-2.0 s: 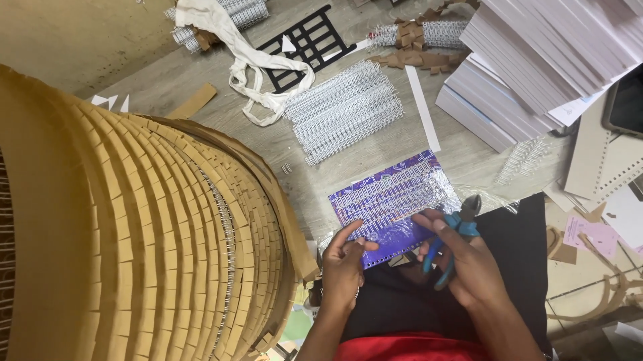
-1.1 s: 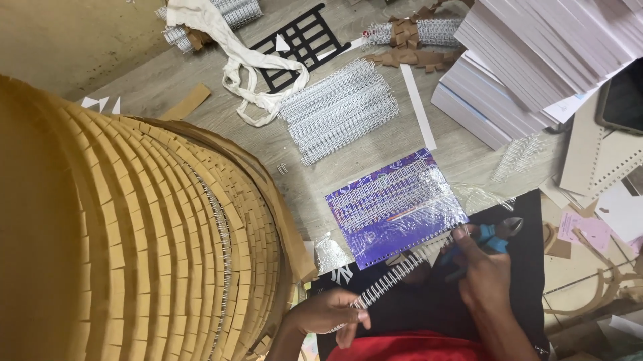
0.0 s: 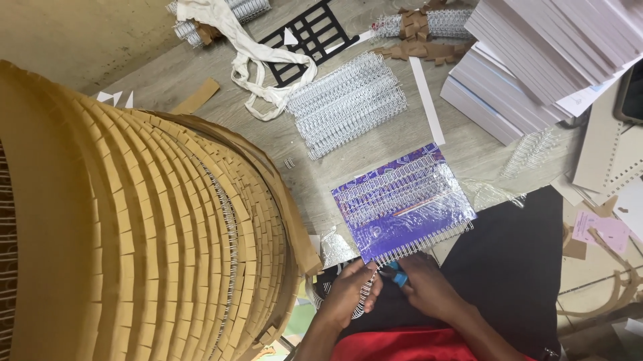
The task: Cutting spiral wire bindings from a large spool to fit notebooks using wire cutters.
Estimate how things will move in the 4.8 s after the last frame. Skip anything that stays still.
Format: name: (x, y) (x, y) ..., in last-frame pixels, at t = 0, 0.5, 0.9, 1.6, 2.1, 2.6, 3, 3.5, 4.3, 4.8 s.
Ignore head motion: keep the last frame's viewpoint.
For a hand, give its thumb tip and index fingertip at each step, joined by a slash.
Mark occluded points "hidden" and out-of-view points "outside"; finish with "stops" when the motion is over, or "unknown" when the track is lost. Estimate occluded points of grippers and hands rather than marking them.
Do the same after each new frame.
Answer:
blue-handled wire cutters: (395, 275) (392, 278) (401, 281) (471, 240) (476, 236) (455, 228) (442, 233) (442, 260) (484, 236) (473, 253)
long spiral wire strand: (368, 285) (321, 303) (368, 295) (373, 301) (366, 291) (324, 303) (322, 305) (403, 272) (390, 263) (398, 252)
cut spiral binding piece: hidden hidden (427, 241) (419, 248) (412, 221) (403, 210) (403, 208) hidden hidden hidden
left hand: (373, 264)/(363, 258) (383, 263)/(382, 276) (383, 264)/(381, 273) (382, 261)/(381, 265) (374, 240)/(379, 229) (365, 239)/(377, 229) (365, 241)/(373, 227) (396, 284)/(394, 304) (371, 289)/(366, 287) (375, 264)/(360, 290)
right hand: (406, 286)/(399, 277) (383, 277)/(392, 288) (387, 280)/(400, 288) (450, 222)/(450, 224) (461, 221)/(440, 219) (433, 221)/(424, 215) (415, 231)/(406, 224) (414, 265)/(415, 264) (461, 231)/(470, 233) (460, 240)/(445, 258)

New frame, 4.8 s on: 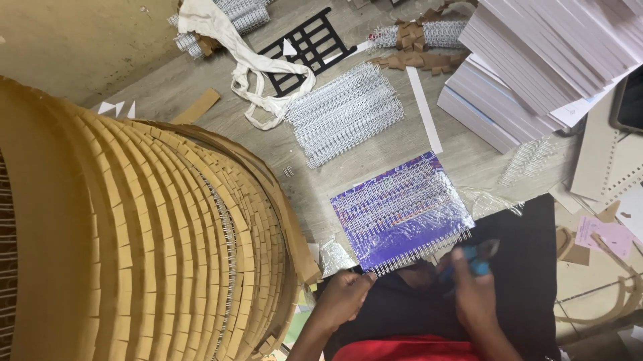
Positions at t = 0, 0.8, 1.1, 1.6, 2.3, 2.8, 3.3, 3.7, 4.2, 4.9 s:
blue-handled wire cutters: (472, 262) (395, 283) (393, 285) (389, 286) (401, 287) (485, 248) (489, 250) (487, 248) (462, 233) (433, 281)
long spiral wire strand: (397, 262) (364, 301) (362, 305) (360, 310) (362, 309) (363, 312) (367, 326) (359, 270) (320, 318) (407, 277)
cut spiral binding piece: hidden hidden hidden hidden (424, 254) (419, 254) (426, 266) (418, 238) (404, 218) (406, 220)
left hand: (374, 274)/(359, 300) (375, 269)/(377, 277) (373, 268)/(376, 274) (376, 265)/(391, 278) (377, 267)/(375, 280) (376, 273)/(374, 277) (388, 286)/(394, 282) (372, 258)/(378, 250) (367, 247)/(375, 242) (400, 294)/(401, 303)
right hand: (459, 249)/(444, 267) (400, 290)/(396, 287) (391, 291)/(393, 292) (376, 290)/(386, 298) (391, 293)/(389, 287) (466, 232)/(464, 240) (466, 235)/(469, 237) (470, 235)/(454, 229) (442, 225)/(433, 215) (411, 283)/(411, 274)

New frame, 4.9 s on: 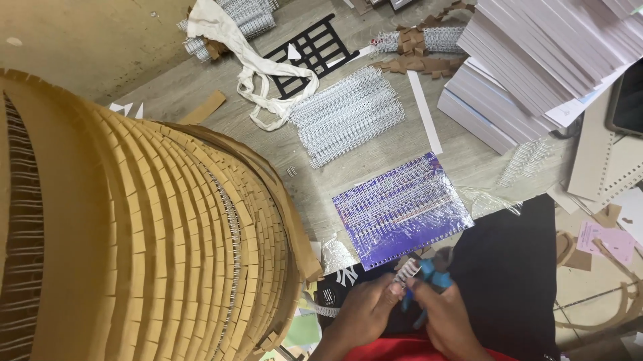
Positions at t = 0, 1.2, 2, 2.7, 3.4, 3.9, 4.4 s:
blue-handled wire cutters: (431, 277) (478, 245) (471, 249) (394, 280) (392, 283) (483, 240) (473, 243)
long spiral wire strand: (405, 273) (391, 267) (398, 260) (363, 300) (363, 316) (370, 323) (364, 297)
cut spiral binding piece: hidden hidden hidden hidden (421, 248) (418, 257) (407, 233)
left hand: (398, 287)/(399, 297) (367, 292)/(379, 289) (373, 267)/(362, 293) (371, 271)/(364, 265) (384, 273)/(374, 282) (382, 274)/(382, 271) (374, 254)/(373, 238)
right hand: (410, 279)/(409, 270) (462, 233)/(461, 230) (458, 240)/(461, 243) (401, 287)/(398, 284) (387, 287)/(391, 291) (457, 225)/(462, 233) (455, 231)/(441, 225)

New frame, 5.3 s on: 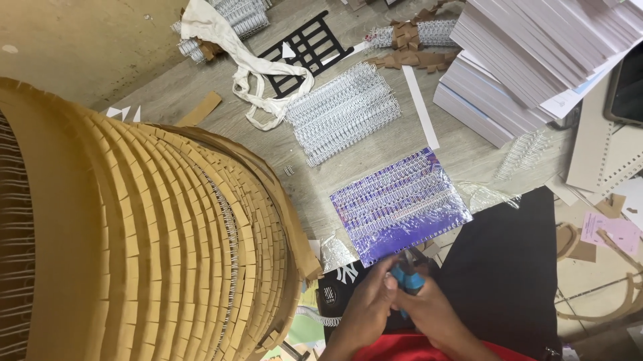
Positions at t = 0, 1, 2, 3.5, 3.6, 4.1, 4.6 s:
blue-handled wire cutters: (408, 278) (490, 235) (394, 281) (487, 241) (483, 241) (457, 246) (425, 301)
long spiral wire strand: (323, 319) (387, 263) (364, 301) (357, 273) (352, 264) (345, 259) (340, 318)
cut spiral binding piece: hidden hidden hidden (415, 239) (408, 230) (404, 220) (407, 222)
left hand: (389, 279)/(403, 259) (361, 282)/(366, 288) (370, 270)/(362, 261) (377, 263)/(377, 245) (370, 253)/(371, 237) (362, 245)/(349, 221) (406, 282)/(404, 263)
right hand: (386, 283)/(392, 297) (461, 225)/(474, 224) (390, 286)/(392, 284) (465, 231)/(463, 229) (460, 229)/(451, 225) (439, 237)/(427, 228) (401, 313)/(403, 309)

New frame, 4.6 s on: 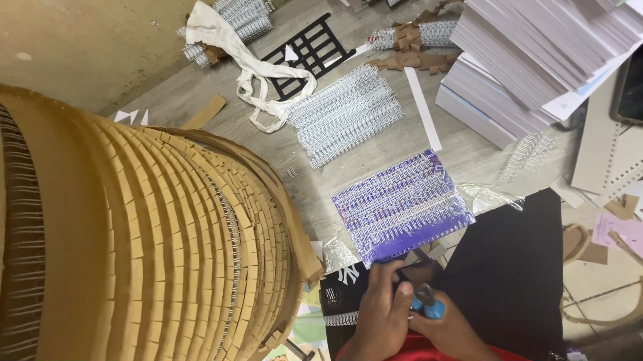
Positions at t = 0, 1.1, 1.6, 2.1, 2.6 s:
blue-handled wire cutters: (427, 303) (437, 279) (436, 279) (437, 278) (475, 287)
long spiral wire strand: (342, 319) (380, 301) (379, 299) (379, 299) (410, 309)
bunch of cut spiral bindings: (397, 203) (378, 153) (373, 144) (365, 131) (364, 142)
left hand: (405, 284)/(404, 265) (390, 166)/(363, 149) (397, 166)/(400, 129) (395, 148)/(361, 98) (432, 240)/(424, 234)
right hand: (403, 314)/(405, 310) (418, 288)/(413, 285) (416, 285)/(412, 283) (417, 287)/(413, 283) (458, 304)/(449, 297)

